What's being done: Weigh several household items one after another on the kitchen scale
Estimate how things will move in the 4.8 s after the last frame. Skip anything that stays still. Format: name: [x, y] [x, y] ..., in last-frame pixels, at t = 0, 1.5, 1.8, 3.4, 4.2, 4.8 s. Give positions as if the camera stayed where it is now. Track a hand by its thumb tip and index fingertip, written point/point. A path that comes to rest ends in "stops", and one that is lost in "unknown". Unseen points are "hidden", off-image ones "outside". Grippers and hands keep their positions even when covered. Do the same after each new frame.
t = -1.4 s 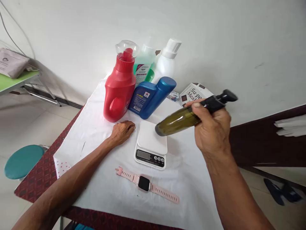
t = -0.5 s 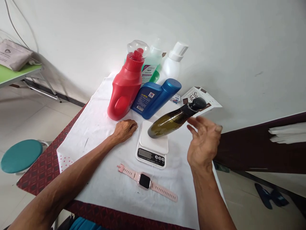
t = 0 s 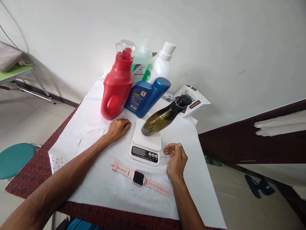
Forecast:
dark olive pump bottle: [163, 119] [129, 106] stops
small white and blue soap box: [167, 96] [167, 96] [167, 96] [169, 95] [150, 136] [150, 136]
left hand: [128, 125]/[130, 126] [129, 133]/[126, 137] stops
right hand: [179, 142]/[168, 147] [126, 89]/[131, 89] [140, 101]/[149, 93] [163, 98]/[167, 94] [155, 131]/[157, 121] [175, 138]/[168, 142]

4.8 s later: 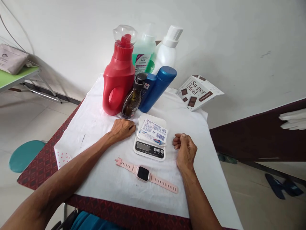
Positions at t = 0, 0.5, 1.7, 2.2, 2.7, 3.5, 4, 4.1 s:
small white and blue soap box: [153, 131] [153, 133] [106, 129] stops
white Super Meal box: [198, 92] [198, 92] [198, 92] [199, 97] [199, 103] [166, 121] stops
left hand: [132, 126]/[128, 132] [142, 132]/[136, 141] [152, 207]/[142, 206] unknown
right hand: [183, 133]/[175, 137] [150, 138]/[158, 122] [143, 118]/[145, 110] unknown

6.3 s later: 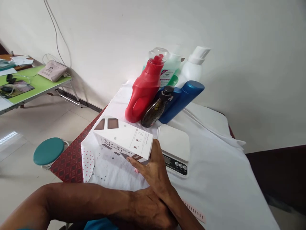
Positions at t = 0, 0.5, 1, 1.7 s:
blue plastic bottle: [180, 101] [180, 101] [180, 101] [241, 114]
left hand: [167, 224]/[160, 221] [169, 223]/[162, 218] [168, 220]/[161, 218] [173, 226]/[163, 223]
right hand: [130, 155]/[140, 140] [185, 106]/[201, 99] [183, 90]/[195, 92] [266, 98]/[295, 103]

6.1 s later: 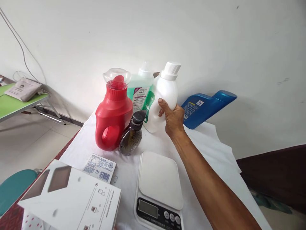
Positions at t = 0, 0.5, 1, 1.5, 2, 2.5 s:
white detergent jug with green label: [163, 97] [205, 121] [253, 161] [213, 153] [216, 156] [216, 156]
right hand: [158, 98]/[162, 107] [206, 122]/[221, 137] [283, 198]/outside [237, 192]/outside unknown

